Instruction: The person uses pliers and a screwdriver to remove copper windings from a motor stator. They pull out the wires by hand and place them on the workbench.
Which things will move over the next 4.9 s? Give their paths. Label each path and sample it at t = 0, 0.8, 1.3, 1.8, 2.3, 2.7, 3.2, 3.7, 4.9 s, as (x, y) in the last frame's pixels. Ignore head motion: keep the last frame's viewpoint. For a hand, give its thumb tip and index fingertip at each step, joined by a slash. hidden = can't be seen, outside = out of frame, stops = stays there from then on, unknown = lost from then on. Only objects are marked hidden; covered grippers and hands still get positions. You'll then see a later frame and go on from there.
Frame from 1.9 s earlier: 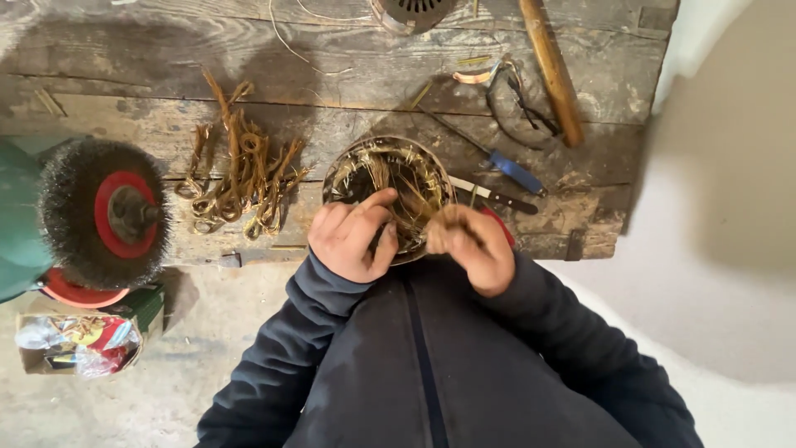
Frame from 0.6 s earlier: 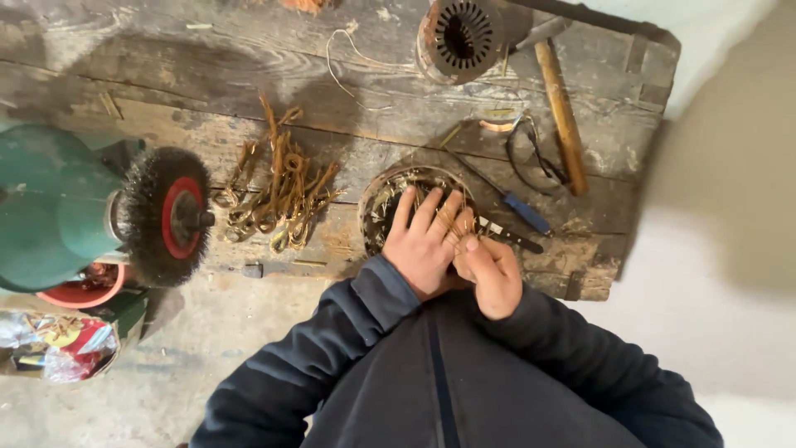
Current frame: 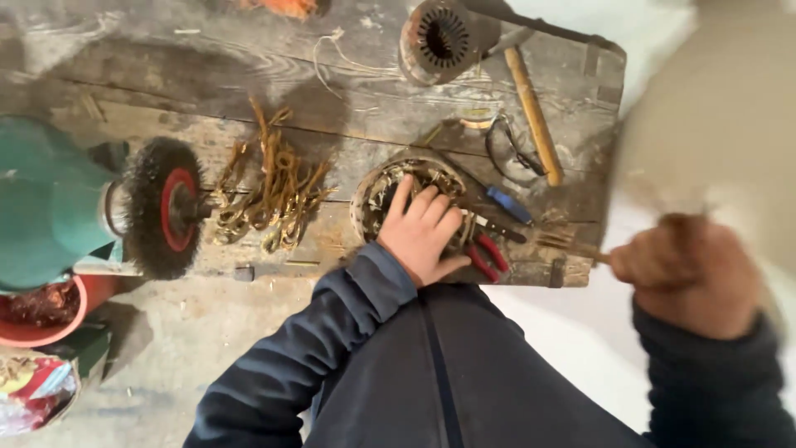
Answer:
bundle of copper wire: (628, 253) (521, 240) (512, 243) (423, 267) (443, 274) (447, 266) (437, 289) (421, 298) (430, 345)
left hand: (465, 255)/(457, 207) (437, 230)/(429, 223) (450, 285)/(463, 245) (438, 319)/(432, 317) (452, 284)/(477, 258) (450, 271)/(456, 237) (443, 294)/(433, 268) (422, 310)/(393, 298) (429, 377)/(395, 360)
right hand: (728, 217)/(699, 271) (538, 252)/(540, 274) (548, 259)/(524, 271) (459, 264)/(457, 287) (441, 277)/(431, 286) (477, 261)/(453, 256) (461, 262)/(436, 316) (444, 313)/(448, 295) (452, 349)/(444, 329)

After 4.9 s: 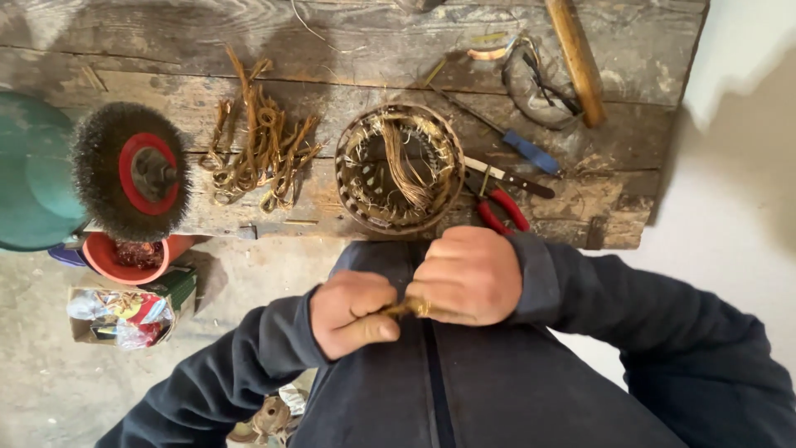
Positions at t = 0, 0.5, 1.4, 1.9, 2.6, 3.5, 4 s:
round motor stator with windings: (399, 168) (410, 176) (405, 180) stops
bundle of copper wire: (408, 306) (276, 179) (327, 161) stops
left hand: (398, 338)/(372, 320) (294, 210)/(279, 212) (384, 217)/(407, 199) (379, 221)/(399, 203) (392, 205)/(402, 176) (399, 223)/(418, 200) (393, 202)/(410, 173)
right hand: (417, 311)/(409, 289) (434, 230)/(445, 187) (462, 200)/(461, 187) (412, 208)/(415, 180) (440, 190)/(445, 183) (431, 165)/(455, 176) (429, 198)/(436, 186)

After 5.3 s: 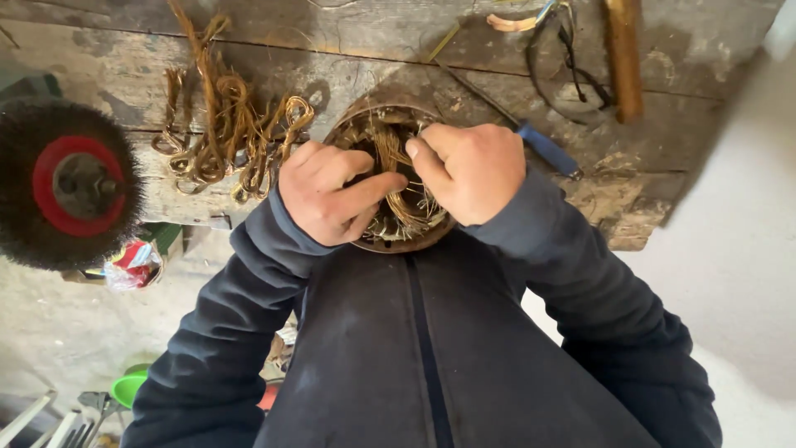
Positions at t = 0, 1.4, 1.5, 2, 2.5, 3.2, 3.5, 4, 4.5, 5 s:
round motor stator with windings: (392, 177) (397, 167) (395, 167) (391, 162) (403, 169) (397, 172) (398, 174) (405, 169) (391, 164) (414, 175)
bundle of copper wire: (414, 149) (439, 168) (425, 166) (432, 172) (440, 177) (440, 178) (444, 180) (438, 188) (443, 170) (449, 152)
left hand: (373, 191)/(402, 179) (369, 199)/(387, 186) (369, 200)/(388, 185) (384, 200)/(416, 178) (386, 200)/(410, 174) (374, 188)/(389, 170) (381, 191)/(392, 178) (389, 220)/(400, 207) (421, 248)/(412, 208) (408, 243)/(411, 213)
right hand: (410, 142)/(435, 161) (448, 139)/(437, 111) (418, 152)/(413, 128) (404, 135)/(406, 127) (434, 141)/(439, 136) (429, 143)/(433, 138) (429, 145)/(430, 138) (444, 160)/(446, 159) (456, 206)/(430, 179) (476, 221)/(476, 194)

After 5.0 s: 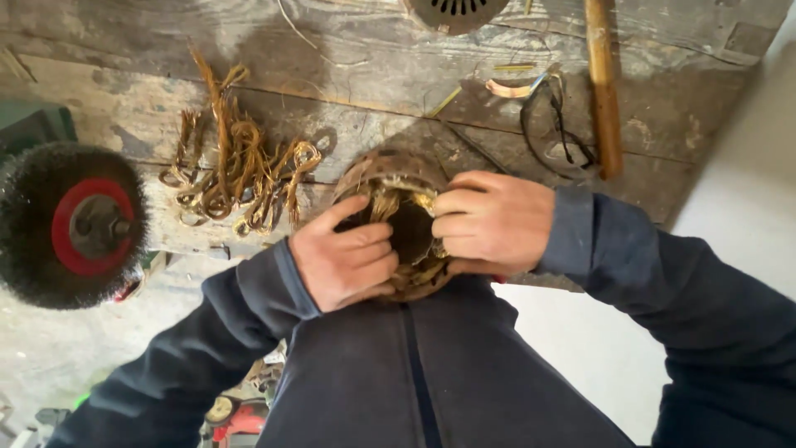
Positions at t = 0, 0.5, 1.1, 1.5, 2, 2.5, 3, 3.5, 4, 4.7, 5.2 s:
round motor stator with windings: (396, 224) (397, 217) (395, 212) (391, 225) (376, 229) (378, 232) (369, 231) (370, 228) (375, 235) (378, 222) (381, 224)
bundle of copper wire: (428, 205) (427, 198) (438, 214) hidden hidden hidden hidden (405, 195) (414, 213) (419, 182) (428, 191)
left hand: (387, 287)/(390, 260) (389, 277)/(400, 254) (422, 292)/(422, 281) (385, 268)/(384, 234) (382, 269)/(369, 233) (375, 270)/(377, 235) (387, 276)/(393, 237) (394, 286)/(385, 245) (375, 257)/(371, 254) (400, 276)/(387, 262) (397, 274)/(384, 262)
right hand: (451, 270)/(451, 244) (461, 256)/(441, 244) (473, 255)/(474, 249) (414, 218)/(412, 190) (389, 194)/(392, 187) (402, 204)/(395, 192) (399, 205)/(390, 195) (418, 280)/(433, 262) (412, 274)/(426, 258) (438, 203)/(452, 208) (411, 220)/(441, 211)

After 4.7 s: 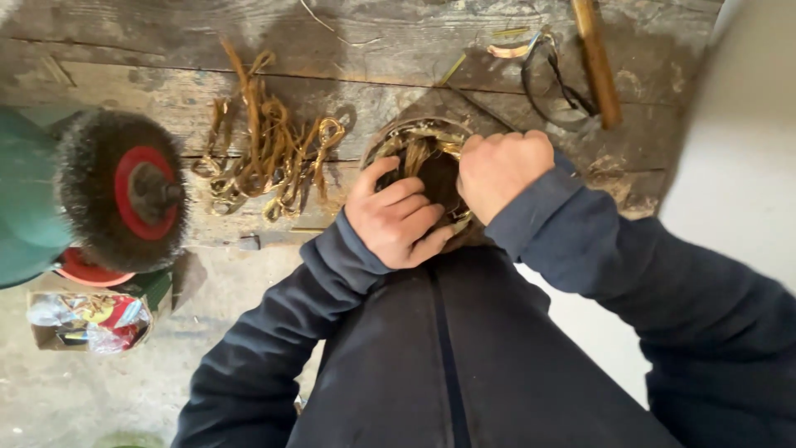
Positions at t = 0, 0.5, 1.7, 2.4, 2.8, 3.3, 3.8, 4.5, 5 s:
round motor stator with windings: (420, 182) (424, 181) (410, 178) (411, 181) (423, 179) (418, 179) (419, 180) (415, 180) (426, 199)
bundle of copper wire: (450, 152) (461, 156) (428, 189) (431, 194) (446, 189) (447, 197) (442, 196) (446, 193) (450, 191)
red-handled pliers: hidden hidden (493, 202) (511, 222) (523, 231) (506, 220) (493, 223) (490, 208) (515, 217)
left hand: (448, 225)/(435, 212) (447, 218)/(433, 209) (425, 212)/(433, 191) (430, 205)/(454, 199) (450, 203)/(444, 187) (440, 194)/(453, 189) (438, 193)/(455, 187) (446, 177)/(463, 180) (467, 196)/(435, 167)
right hand: (472, 164)/(486, 165) (451, 178)/(477, 169) (482, 223)/(510, 196) (503, 252)/(514, 209) (524, 254)/(540, 203) (517, 234)/(526, 187) (511, 242)/(516, 218) (498, 236)/(487, 206) (534, 222)/(530, 175)

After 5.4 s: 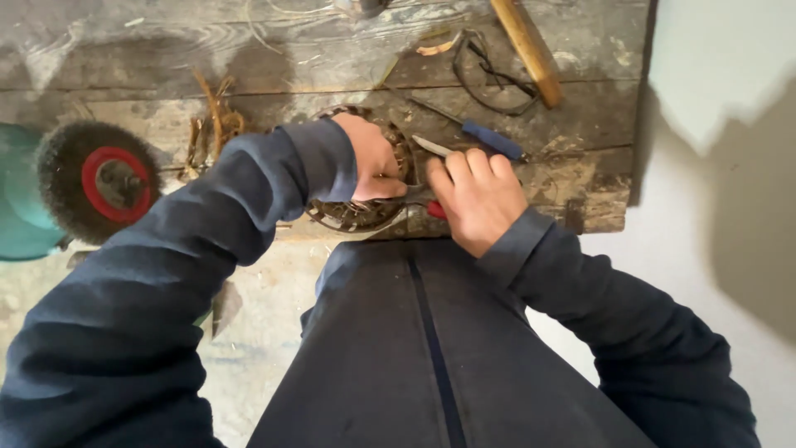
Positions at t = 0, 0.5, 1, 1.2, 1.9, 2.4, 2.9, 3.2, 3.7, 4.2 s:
bundle of copper wire: (398, 187) (389, 189) (385, 177) (381, 139) (348, 111) (351, 106) (340, 98) (339, 102) (292, 100) (173, 153)
red-handled pliers: (435, 199) (434, 196) (483, 153) (460, 136) (421, 102) (414, 126) (412, 122) (408, 89) (419, 114) (449, 146)
left hand: (399, 190)/(369, 186) (407, 161)/(389, 171) (354, 167)/(380, 149) (398, 131)/(368, 122) (375, 103)/(383, 115) (387, 97)/(399, 101) (384, 88)/(399, 105) (384, 92)/(398, 103) (324, 88)/(337, 111) (89, 106)/(182, 157)
right hand: (446, 197)/(434, 161) (444, 223)/(427, 188) (493, 189)/(469, 144) (464, 154)/(450, 102) (432, 122)/(389, 73) (420, 134)/(408, 105) (416, 134)/(397, 110) (411, 106)/(389, 76) (425, 125)/(402, 73) (452, 158)/(457, 110)

